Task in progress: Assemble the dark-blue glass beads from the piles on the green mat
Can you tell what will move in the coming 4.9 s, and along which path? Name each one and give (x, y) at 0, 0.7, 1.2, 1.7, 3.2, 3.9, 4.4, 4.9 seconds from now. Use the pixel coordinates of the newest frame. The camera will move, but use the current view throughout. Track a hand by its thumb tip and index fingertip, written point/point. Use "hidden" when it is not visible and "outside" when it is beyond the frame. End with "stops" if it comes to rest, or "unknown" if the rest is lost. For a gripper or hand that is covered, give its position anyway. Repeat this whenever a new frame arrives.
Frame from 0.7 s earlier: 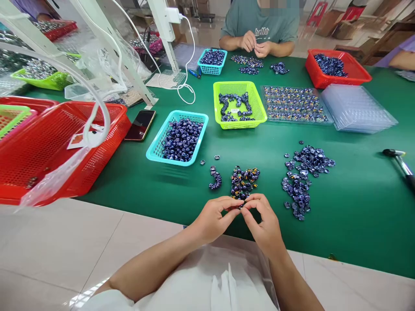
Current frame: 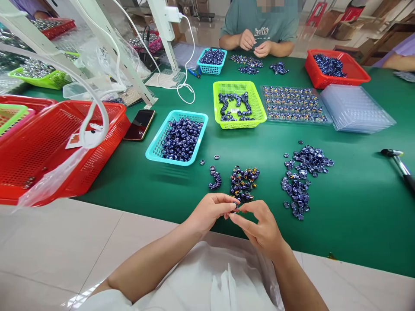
dark-blue disc cap: hidden hidden hidden hidden (289, 205) (242, 202) (244, 206) (242, 203)
right hand: (245, 219)/(233, 218) (248, 215)/(243, 209) (245, 215)/(240, 209) (245, 213)/(240, 213) (287, 205)/(287, 201) (247, 208)/(243, 198) (246, 211)/(244, 206) (245, 209)/(243, 202)

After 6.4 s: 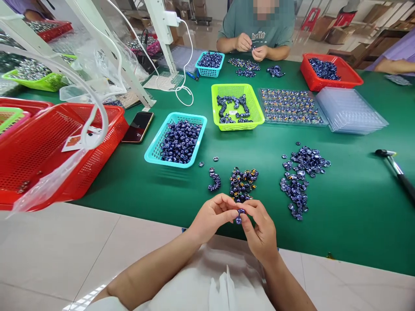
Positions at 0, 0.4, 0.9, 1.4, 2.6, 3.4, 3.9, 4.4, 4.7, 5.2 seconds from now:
dark-blue bead with gold fitting: (239, 218) (245, 224) (237, 213) (183, 154) hidden hidden hidden hidden hidden hidden
dark-blue bead with gold fitting: hidden hidden hidden hidden (244, 218) (234, 219) (235, 216) (239, 214) (235, 215) (234, 219)
small dark-blue bead cap: hidden hidden hidden hidden hidden hidden (211, 188) (213, 195) (233, 207) (235, 203)
left hand: (239, 213)/(234, 208) (246, 227)/(251, 207) (239, 223)/(242, 204) (183, 158)/(180, 152) (241, 222)/(242, 214) (237, 225)/(237, 210) (210, 189)/(215, 185) (216, 196)/(215, 197) (235, 210)/(234, 210) (238, 208)/(239, 199)
right hand: (243, 216)/(237, 207) (243, 223)/(239, 221) (241, 214)/(235, 209) (271, 196)/(270, 184) (245, 225)/(241, 211) (240, 220)/(235, 220) (241, 216)/(237, 217) (244, 215)/(240, 217) (241, 218)/(236, 215) (240, 224)/(235, 220)

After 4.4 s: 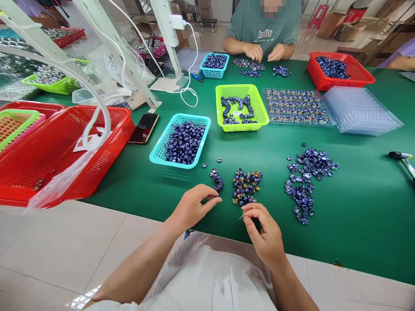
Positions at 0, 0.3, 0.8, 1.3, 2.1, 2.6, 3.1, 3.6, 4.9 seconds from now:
small dark-blue bead cap: (216, 196) (236, 209) (238, 205) hidden hidden hidden hidden hidden hidden
left hand: (219, 198)/(218, 198) (239, 212)/(237, 212) (241, 210)/(242, 201) (242, 218)/(249, 211) (242, 214)/(243, 208) (239, 210)/(239, 208) (244, 212)/(246, 207) (247, 213)/(248, 207) (242, 213)/(244, 207)
right hand: (247, 218)/(243, 220) (244, 221)/(239, 218) (243, 226)/(238, 223) (247, 213)/(248, 216) (243, 210)/(244, 214) (240, 226)/(240, 216) (248, 217)/(243, 214) (248, 212)/(247, 214) (255, 221)/(246, 215)

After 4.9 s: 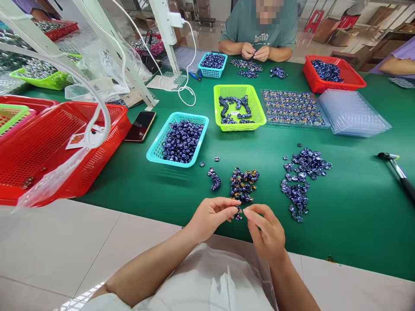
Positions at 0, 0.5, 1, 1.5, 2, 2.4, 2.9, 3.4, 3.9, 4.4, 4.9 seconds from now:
dark-blue bead with gold fitting: (239, 214) (239, 215) (237, 217) (237, 217) (237, 216) (240, 218) (241, 216) (243, 217) (241, 211) (246, 219) (240, 214)
dark-blue disc cap: hidden hidden hidden hidden hidden hidden hidden hidden (291, 208) (249, 213) (245, 208)
left hand: (239, 211)/(241, 205) (240, 212)/(240, 206) (238, 214)/(242, 209) (238, 213)/(241, 208) (238, 213)/(241, 208) (238, 215)/(242, 211) (239, 214)/(242, 210) (241, 214)/(245, 213) (241, 208)/(242, 206) (247, 213)/(250, 212) (242, 209)/(242, 207)
right hand: (252, 219)/(243, 213) (248, 220)/(243, 214) (247, 218)/(240, 213) (247, 218)/(241, 212) (247, 217)/(240, 212) (247, 216)/(241, 211) (247, 214)/(241, 213) (247, 214)/(242, 214) (291, 209)/(293, 206) (248, 216)/(243, 215) (245, 212)/(248, 210)

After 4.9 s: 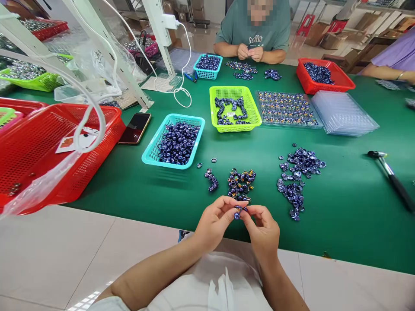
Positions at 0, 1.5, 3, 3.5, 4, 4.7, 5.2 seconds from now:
dark-blue bead with gold fitting: (237, 214) (239, 214) (243, 221) (243, 226) (227, 207) hidden hidden
left hand: (239, 209)/(239, 207) (235, 212)/(241, 208) (241, 222)/(240, 200) (246, 235)/(252, 212) (226, 212)/(227, 211) (192, 160)/(190, 149) (234, 207)/(240, 202)
right hand: (243, 212)/(246, 210) (243, 213)/(238, 208) (244, 218)/(237, 211) (242, 226)/(233, 220) (230, 212)/(226, 197) (254, 195)/(251, 196) (254, 213)/(253, 210)

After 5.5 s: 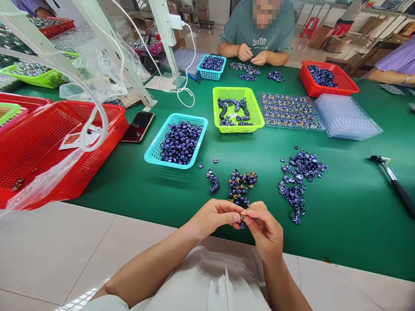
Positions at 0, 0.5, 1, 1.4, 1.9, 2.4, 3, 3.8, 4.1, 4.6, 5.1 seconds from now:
dark-blue bead with gold fitting: (242, 223) (239, 225) (243, 224) (237, 218) (233, 217) (238, 219) (236, 218) (235, 217) (241, 212) (237, 218) (234, 216)
small dark-blue bead cap: hidden hidden hidden hidden hidden (213, 188) (204, 186) (233, 204) (235, 208) hidden hidden
left hand: (243, 217)/(247, 213) (242, 222)/(242, 218) (242, 220)/(248, 212) (235, 214)/(240, 212) (231, 218)/(234, 216) (212, 191)/(217, 186) (205, 187)/(210, 185) (237, 209)/(239, 201) (235, 212)/(242, 204) (235, 214)/(241, 206) (236, 212)/(238, 209)
right hand: (247, 219)/(245, 216) (243, 223)/(241, 210) (243, 215)/(237, 215) (244, 213)/(240, 215) (239, 219)/(235, 215) (244, 220)/(240, 220) (241, 219)/(237, 221) (241, 223)/(236, 220) (246, 214)/(243, 216) (239, 213)/(240, 216) (237, 210)/(237, 214)

